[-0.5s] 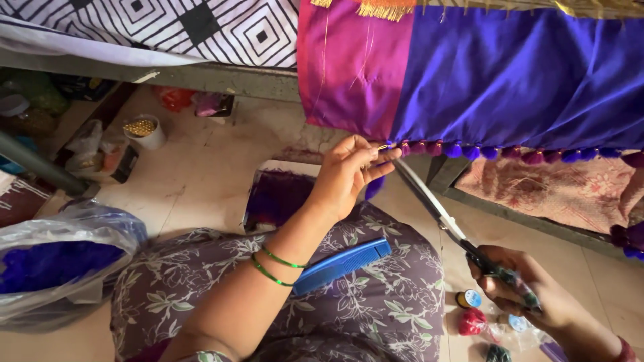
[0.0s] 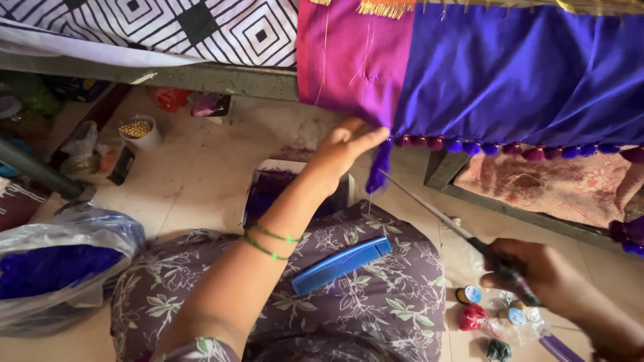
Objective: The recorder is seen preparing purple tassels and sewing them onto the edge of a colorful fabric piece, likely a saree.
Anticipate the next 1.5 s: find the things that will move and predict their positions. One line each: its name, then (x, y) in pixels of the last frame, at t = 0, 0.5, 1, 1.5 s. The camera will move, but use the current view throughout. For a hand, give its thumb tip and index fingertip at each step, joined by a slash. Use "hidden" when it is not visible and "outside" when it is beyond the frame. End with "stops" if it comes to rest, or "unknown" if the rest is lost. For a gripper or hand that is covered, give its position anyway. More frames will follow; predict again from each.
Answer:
large black-handled scissors: (471, 239) (485, 203) (458, 183) (452, 275)
purple silk thread bundle: (378, 171) (382, 181) (381, 183) (353, 184)
left hand: (380, 128)/(378, 117) (390, 163)/(397, 166) (387, 169)/(394, 173) (358, 162)/(366, 162)
right hand: (481, 283)/(489, 270) (499, 254)/(521, 236) (473, 234)/(486, 193) (460, 303)/(458, 287)

